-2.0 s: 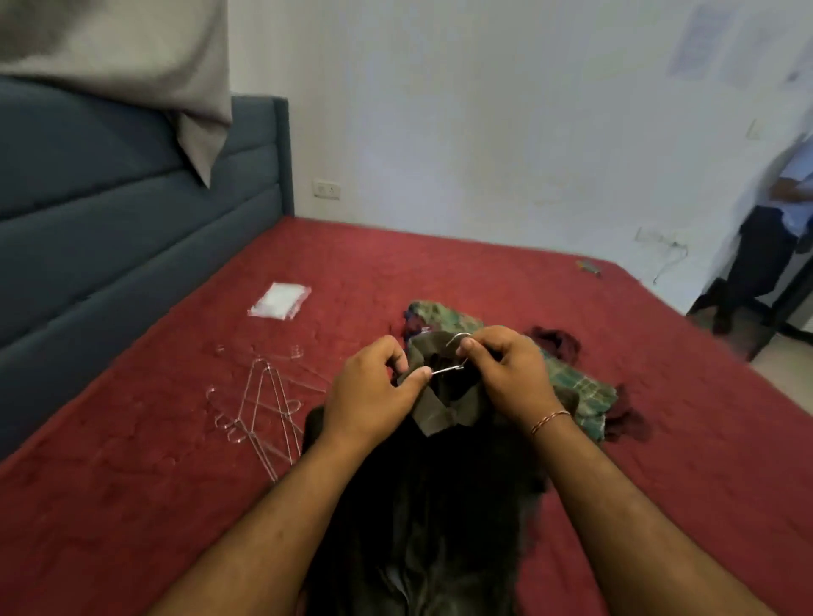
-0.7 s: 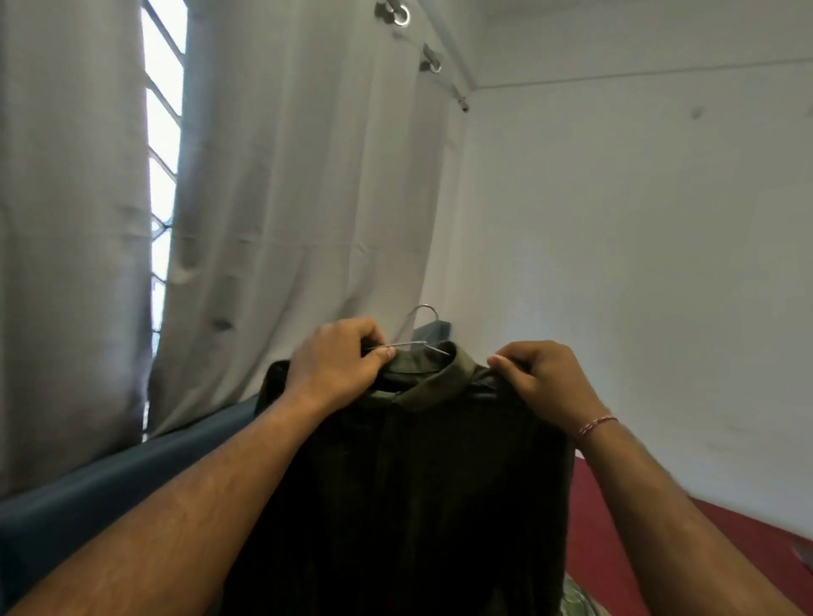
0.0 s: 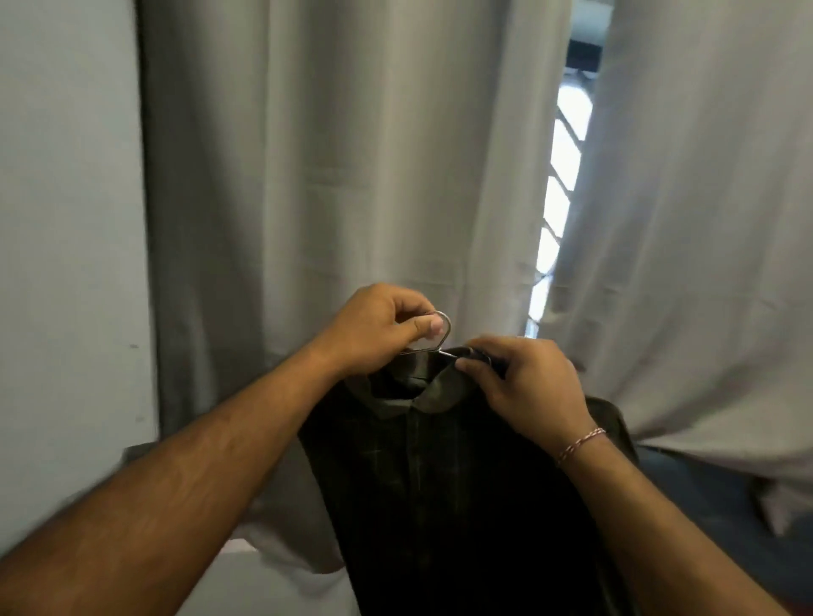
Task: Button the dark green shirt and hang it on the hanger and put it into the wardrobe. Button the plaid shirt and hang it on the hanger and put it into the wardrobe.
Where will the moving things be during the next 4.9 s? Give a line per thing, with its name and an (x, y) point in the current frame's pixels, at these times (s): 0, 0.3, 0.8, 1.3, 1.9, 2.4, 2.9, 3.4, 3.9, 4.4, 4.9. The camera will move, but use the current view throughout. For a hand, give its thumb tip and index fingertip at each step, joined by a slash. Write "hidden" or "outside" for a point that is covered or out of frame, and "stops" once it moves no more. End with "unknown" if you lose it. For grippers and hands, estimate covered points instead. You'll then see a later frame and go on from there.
dark green checked shirt: (464, 495) (266, 450) outside outside outside outside outside hidden hidden hidden hidden
metal wire hanger: (441, 348) (208, 290) outside outside hidden outside hidden hidden hidden hidden hidden
left hand: (438, 323)/(441, 329) (204, 253)/(208, 272) outside outside unknown
right hand: (458, 358)/(460, 351) (255, 308)/(263, 303) outside outside outside outside unknown

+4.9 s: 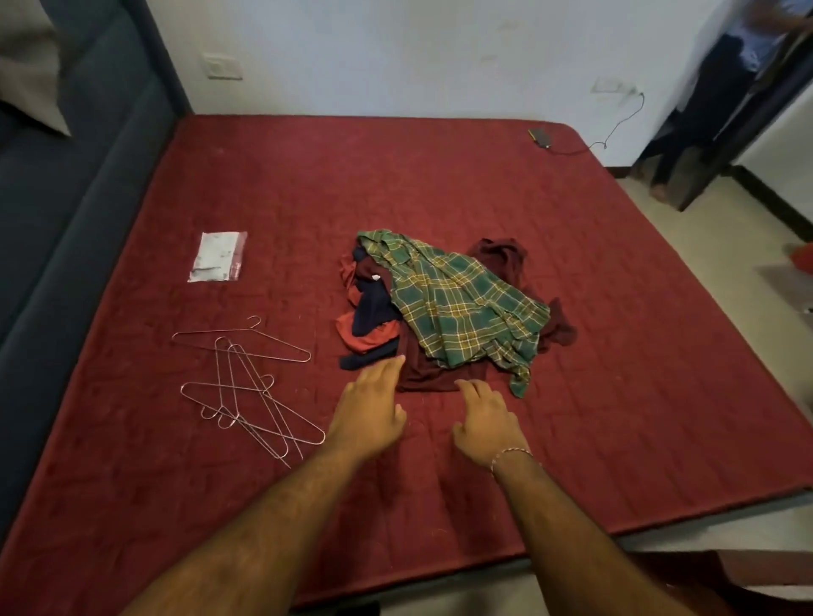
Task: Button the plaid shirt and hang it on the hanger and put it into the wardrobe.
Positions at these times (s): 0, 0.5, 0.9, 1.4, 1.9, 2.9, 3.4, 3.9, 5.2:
green and yellow plaid shirt: (457, 305) (457, 305) (457, 305) (451, 292) (421, 300) (408, 397) (423, 371) (405, 373) (413, 304)
left hand: (399, 409)/(399, 354) (415, 339)/(407, 303) (423, 342)/(408, 322) (403, 330)/(410, 337) (420, 333)/(440, 321) (394, 359)/(418, 346) (368, 335)/(373, 305) (411, 254)/(417, 256) (104, 120)/(126, 94)
right hand: (457, 424)/(459, 382) (441, 358)/(451, 340) (431, 367)/(438, 354) (445, 353)/(430, 345) (422, 303)/(421, 310) (388, 323)/(383, 318) (414, 293)/(393, 293) (435, 279)/(421, 256) (696, 136)/(691, 160)

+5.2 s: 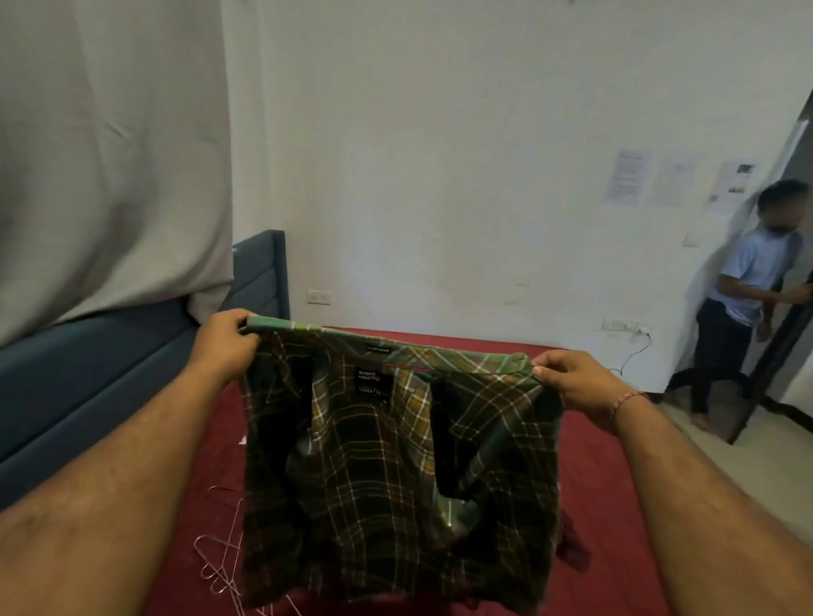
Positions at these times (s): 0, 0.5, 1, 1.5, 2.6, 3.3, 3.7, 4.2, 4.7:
green and yellow plaid shirt: (394, 470) (216, 552) (261, 595) outside outside outside stops
left hand: (252, 341)/(264, 332) (120, 394)/(97, 412) (153, 351)/(161, 361) (271, 433)/(265, 448) outside/(385, 614) outside/(389, 610) outside outside outside
right hand: (532, 370)/(531, 382) (510, 404)/(490, 408) (552, 430)/(535, 444) (529, 478)/(552, 491) (402, 615)/outside outside outside outside outside

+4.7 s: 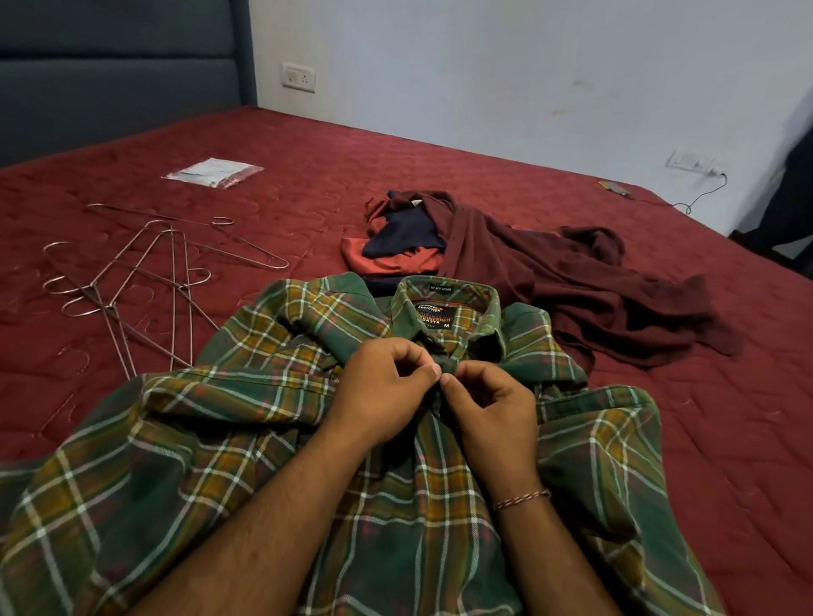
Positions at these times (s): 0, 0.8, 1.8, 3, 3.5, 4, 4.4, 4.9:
green and yellow plaid shirt: (400, 470) (400, 478) (385, 506) (380, 528) (390, 555) (392, 562) stops
left hand: (434, 365)/(432, 377) (436, 358)/(436, 385) (397, 402)/(386, 386) (395, 410)/(386, 404) (441, 346)/(437, 336) (416, 441)/(432, 422) (430, 444)/(430, 434) (419, 444)/(420, 450)
right hand: (442, 379)/(446, 377) (437, 382)/(438, 370) (474, 407)/(480, 406) (452, 436)/(461, 432) (464, 357)/(475, 375) (446, 452)/(454, 450) (444, 450)/(449, 450) (439, 450)/(444, 446)

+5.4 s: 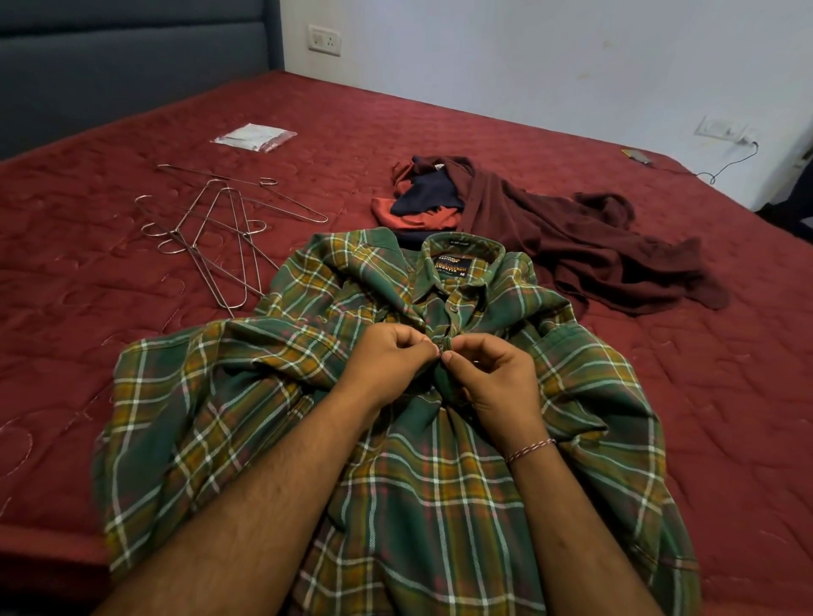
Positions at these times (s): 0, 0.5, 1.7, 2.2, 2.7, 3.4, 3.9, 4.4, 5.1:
green and yellow plaid shirt: (406, 425) (406, 430) (408, 435) (407, 440) (408, 446) (419, 450) (421, 451) (418, 449) (406, 451)
left hand: (434, 348)/(435, 359) (429, 354)/(435, 365) (431, 358)/(429, 365) (403, 380)/(382, 378) (399, 302)/(412, 300) (433, 378)/(439, 354) (434, 396)/(443, 386) (436, 398)/(437, 375) (426, 399)/(421, 390)
right hand: (446, 356)/(448, 348) (442, 359)/(441, 349) (444, 363)/(442, 359) (458, 394)/(475, 394) (475, 374)/(481, 379) (463, 391)/(473, 368) (463, 400)/(484, 362) (458, 402)/(481, 367) (442, 409)/(458, 377)

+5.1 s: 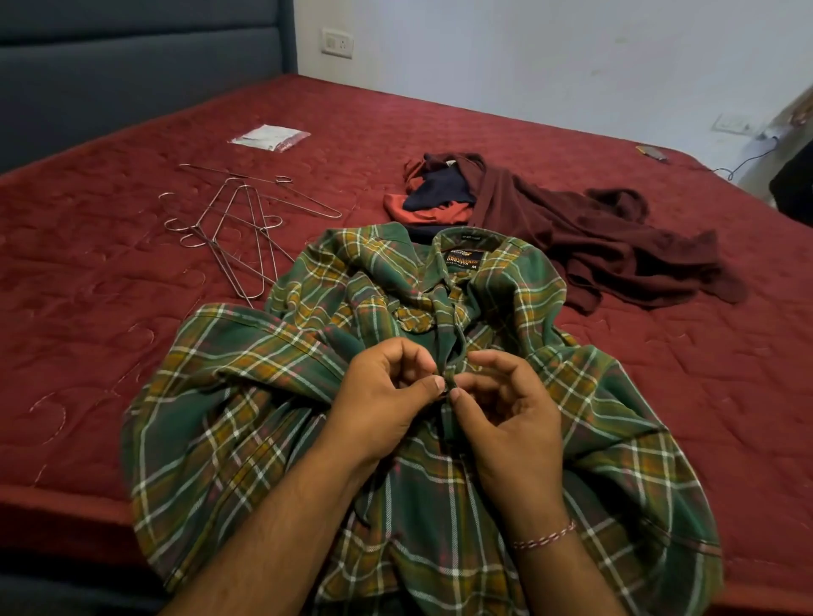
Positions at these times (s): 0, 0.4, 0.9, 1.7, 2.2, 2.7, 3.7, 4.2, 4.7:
green and yellow plaid shirt: (419, 432) (414, 433) (416, 431) (426, 439) (421, 444) (421, 390) (443, 419) (442, 427) (436, 441)
left hand: (438, 383)/(434, 373) (433, 381)/(429, 371) (430, 376)/(424, 363) (432, 369)/(435, 352) (412, 320)/(412, 320) (335, 315)/(346, 308) (444, 375)/(451, 362) (455, 385)/(453, 375) (464, 406)/(462, 400)
right hand: (454, 392)/(470, 360) (442, 394)/(455, 353) (440, 391)/(456, 359) (464, 379)/(466, 367) (492, 343)/(490, 361) (533, 288)/(543, 304) (477, 387)/(484, 386) (471, 397)/(478, 381) (474, 411)/(478, 399)

